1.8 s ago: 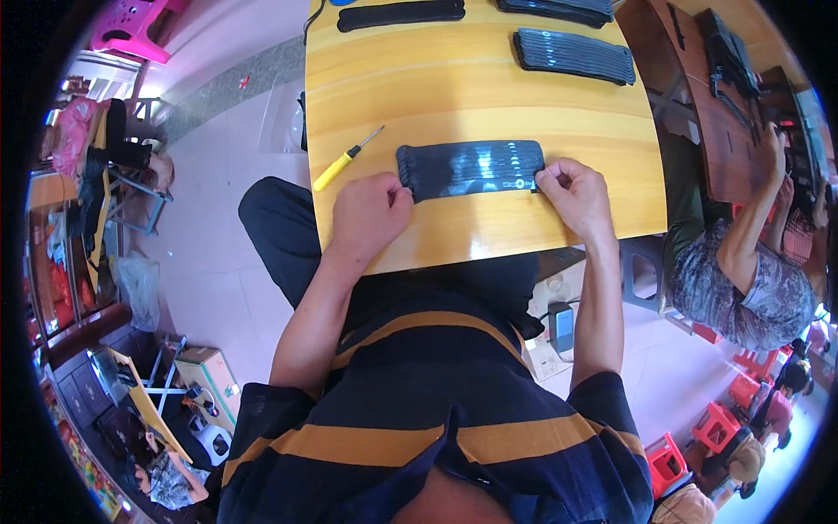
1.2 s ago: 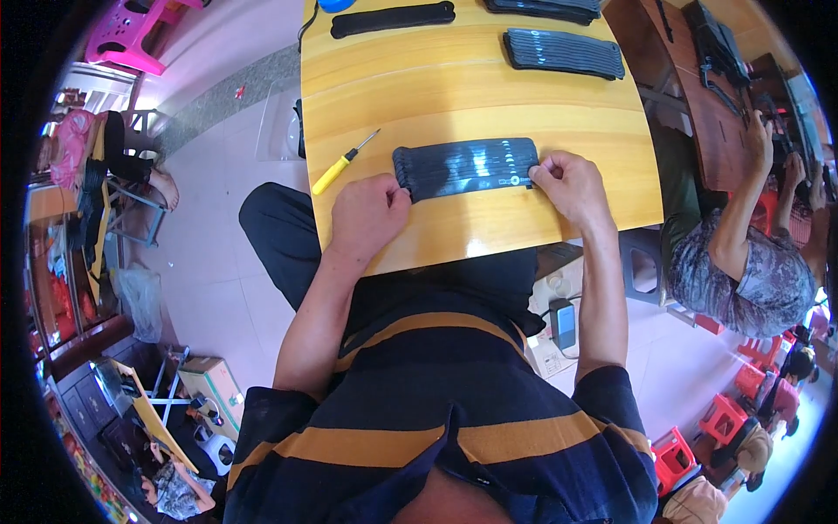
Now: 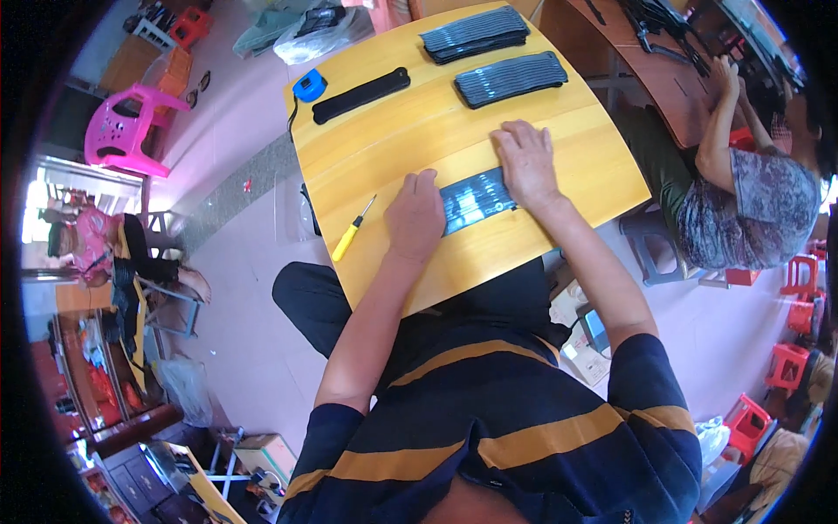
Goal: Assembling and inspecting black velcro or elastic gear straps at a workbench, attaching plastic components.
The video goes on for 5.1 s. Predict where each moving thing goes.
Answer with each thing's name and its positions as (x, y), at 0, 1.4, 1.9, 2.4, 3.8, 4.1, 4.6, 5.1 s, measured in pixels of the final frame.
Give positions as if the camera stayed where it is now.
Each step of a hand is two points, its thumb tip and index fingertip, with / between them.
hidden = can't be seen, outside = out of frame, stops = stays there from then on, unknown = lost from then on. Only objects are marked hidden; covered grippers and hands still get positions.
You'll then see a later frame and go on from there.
left hand: (435, 188)/(433, 176) (479, 81)/(483, 72) (480, 79)/(484, 69) (482, 99)/(484, 75) (479, 87)/(484, 71) (478, 86)/(483, 70) (484, 99)/(488, 75) (484, 98)/(485, 74)
right hand: (502, 153)/(495, 134) (522, 139)/(521, 141) stops

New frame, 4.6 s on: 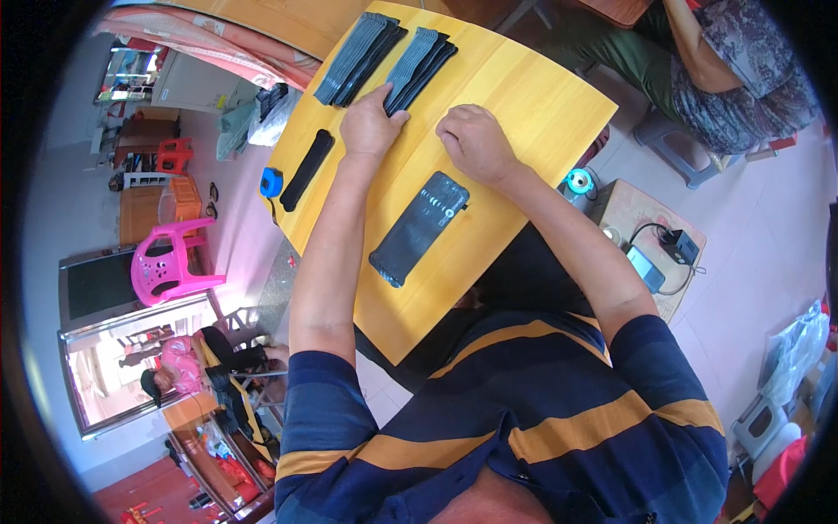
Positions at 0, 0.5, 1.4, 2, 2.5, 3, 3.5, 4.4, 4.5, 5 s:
black sheet of joined straps: (419, 228) (419, 228) (429, 211) (426, 219) (430, 212) (432, 211) (427, 223) (425, 217) (429, 213) (414, 204)
stack of black strap sheets: (419, 69) (418, 69) (399, 85) stops
left hand: (400, 111)/(390, 86) (400, 109)/(389, 87) (438, 233)/(410, 205) (439, 238)/(399, 219) (438, 234)/(400, 215) (441, 237)/(415, 219) (433, 229)/(431, 220) (407, 231)/(396, 224) (406, 230)/(398, 225) (383, 190)/(394, 182)
right hand: (445, 131)/(446, 133) (446, 131)/(447, 133) (448, 128)/(449, 127) (458, 120)/(461, 120) (456, 110)/(463, 111) (456, 108)/(465, 108) (458, 107)/(462, 107) (418, 156)/(415, 130) (430, 139)/(429, 114) (459, 193)/(443, 173)

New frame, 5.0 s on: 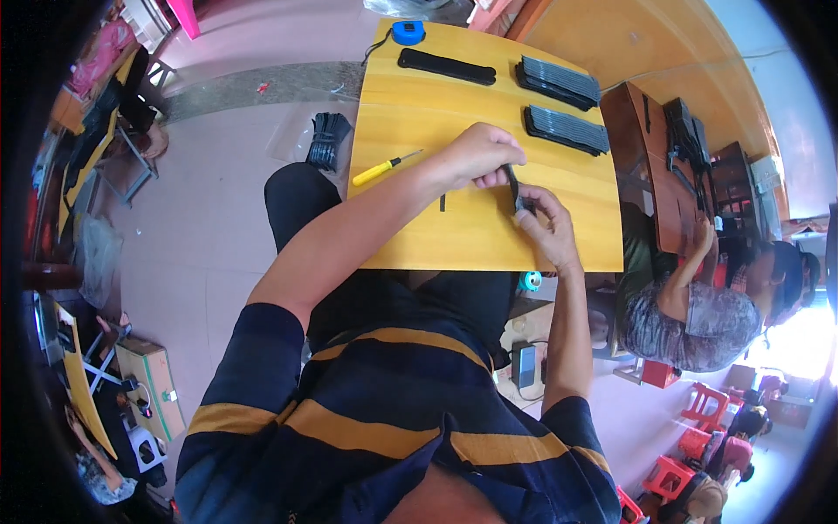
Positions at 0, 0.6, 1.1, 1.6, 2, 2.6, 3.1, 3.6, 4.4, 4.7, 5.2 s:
black sheet of joined straps: (513, 187) (528, 171) (524, 164) (516, 111) (512, 97) (498, 102) (525, 133) (532, 181) (532, 188) (578, 147) (571, 130)
left hand: (523, 161)/(518, 162) (530, 153)/(528, 153) (525, 139)/(518, 140) (498, 73)/(486, 80) (482, 49)/(460, 57) (453, 53)/(432, 66) (492, 66)/(471, 80) (511, 121)/(501, 138) (489, 196)/(483, 195) (463, 198)/(460, 201) (421, 220)/(423, 219)
right hand: (520, 212)/(523, 192) (527, 226)/(546, 201) (526, 224)/(553, 191) (523, 224)/(555, 189) (531, 211)/(562, 190) (523, 217)/(553, 192) (571, 201)/(569, 184) (519, 201)/(517, 186) (529, 197)/(525, 216) (578, 155)/(571, 169) (577, 136)/(570, 144)

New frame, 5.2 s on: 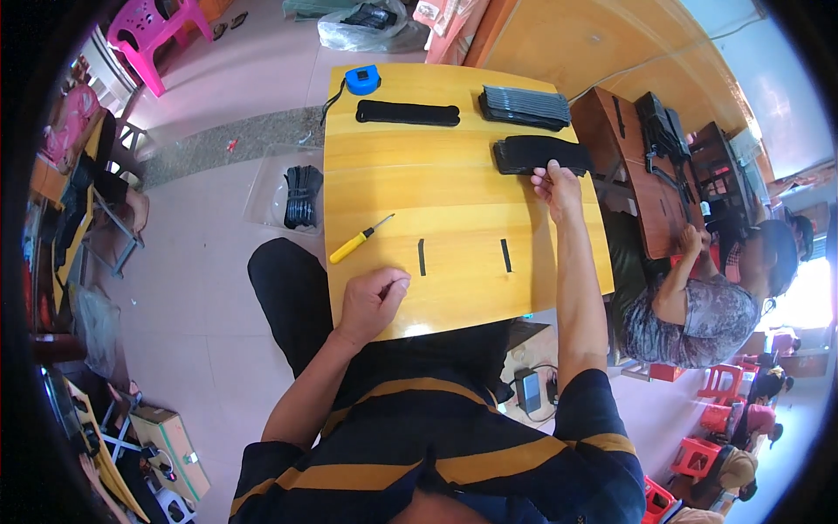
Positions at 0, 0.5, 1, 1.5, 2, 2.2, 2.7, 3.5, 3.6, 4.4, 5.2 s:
bundle of black velcro straps: (407, 114) (407, 114) (407, 114) (407, 114) (407, 114) (407, 114) (407, 114) (400, 121) (400, 125) (415, 109) (438, 266)
left hand: (404, 284)/(405, 281) (407, 286)/(406, 284) (408, 287)/(407, 283) (408, 288)/(407, 284) (406, 290)/(405, 286) (406, 293)/(405, 289) (410, 291)/(410, 287) (414, 285)/(414, 282) (414, 285)/(414, 281) (397, 236)/(400, 231) (439, 237)/(441, 244)
right hand: (551, 159)/(546, 169) (552, 160)/(547, 171) (548, 161)/(542, 171) (568, 160)/(571, 169) (524, 139)/(543, 135) (525, 141)/(537, 142) (530, 139)/(545, 135) (427, 136)/(435, 120) (428, 137)/(436, 121) (442, 133)/(448, 131) (458, 263)/(437, 267)

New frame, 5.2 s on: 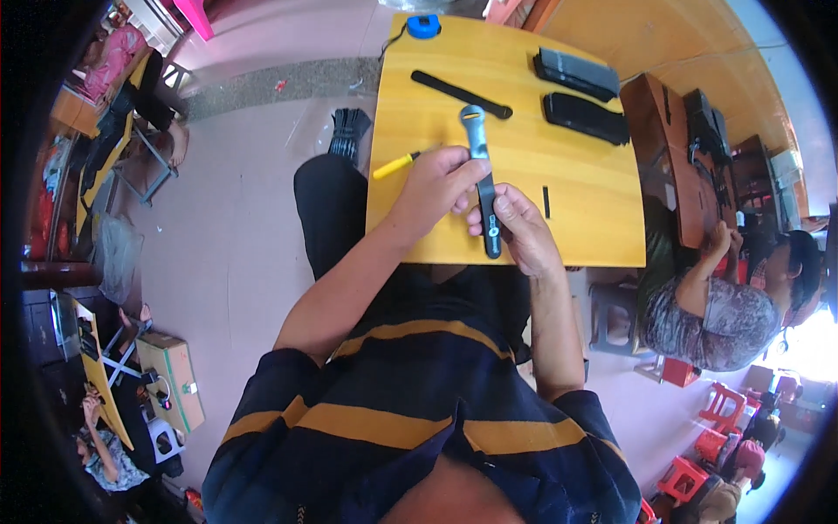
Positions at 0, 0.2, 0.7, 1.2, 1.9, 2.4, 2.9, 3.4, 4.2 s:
yellow-handled screwdriver: (399, 162) (399, 162) (399, 162) (399, 162) (413, 158) (418, 197) (450, 235) (450, 234) (444, 232)
bundle of black velcro straps: (483, 181) (493, 217) (531, 237) (499, 239) stops
left hand: (485, 164)/(485, 174) (505, 185)/(498, 203) (494, 257)/(499, 237) (469, 237)/(467, 234) (413, 177)/(411, 156) (411, 204)/(418, 186) (446, 252)/(463, 237) (444, 251)/(459, 236) (433, 235)/(447, 232)
right hand: (500, 194)/(478, 198) (501, 219)/(480, 223) (537, 243)/(520, 253) (508, 247)/(518, 235) (500, 249)/(508, 233) (490, 247)/(497, 230) (486, 249)/(493, 236) stops

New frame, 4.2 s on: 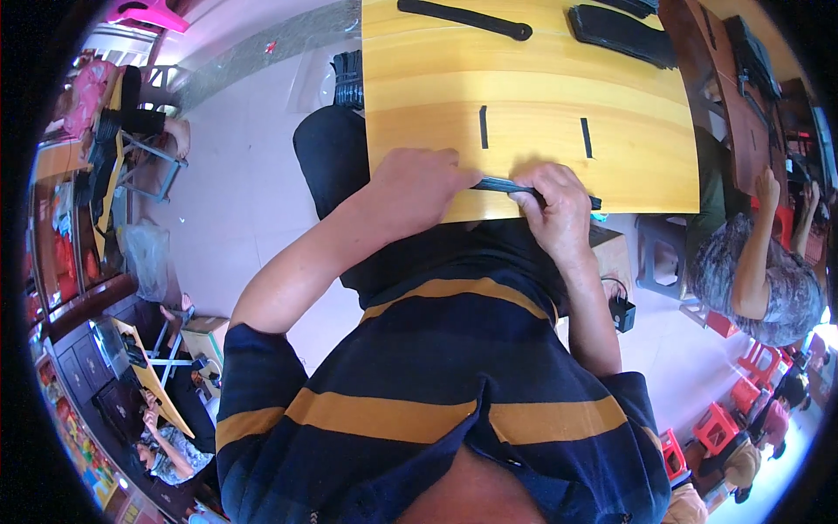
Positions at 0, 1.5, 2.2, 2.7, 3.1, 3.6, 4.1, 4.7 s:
yellow-handled screwdriver: (465, 181) (453, 191) (469, 189) (470, 188) (471, 185) (470, 189) (472, 189) (523, 196)
bundle of black velcro straps: (528, 190) (532, 188) (532, 186) (532, 189) (531, 190) (532, 191) (532, 190) (601, 192)
left hand: (452, 185)/(469, 178) (439, 205)/(459, 194) (453, 198)/(478, 186) (450, 185)/(482, 183) (450, 191)/(484, 184) (446, 201)/(481, 181) (446, 211)/(473, 190) (502, 207)/(532, 184)
right hand: (517, 192)/(524, 185) (497, 201)/(494, 197) (495, 199)/(494, 197) (495, 198)/(493, 196) (493, 197)/(492, 195) (494, 201)/(493, 197) (493, 201)/(492, 198) (539, 191)/(525, 192)

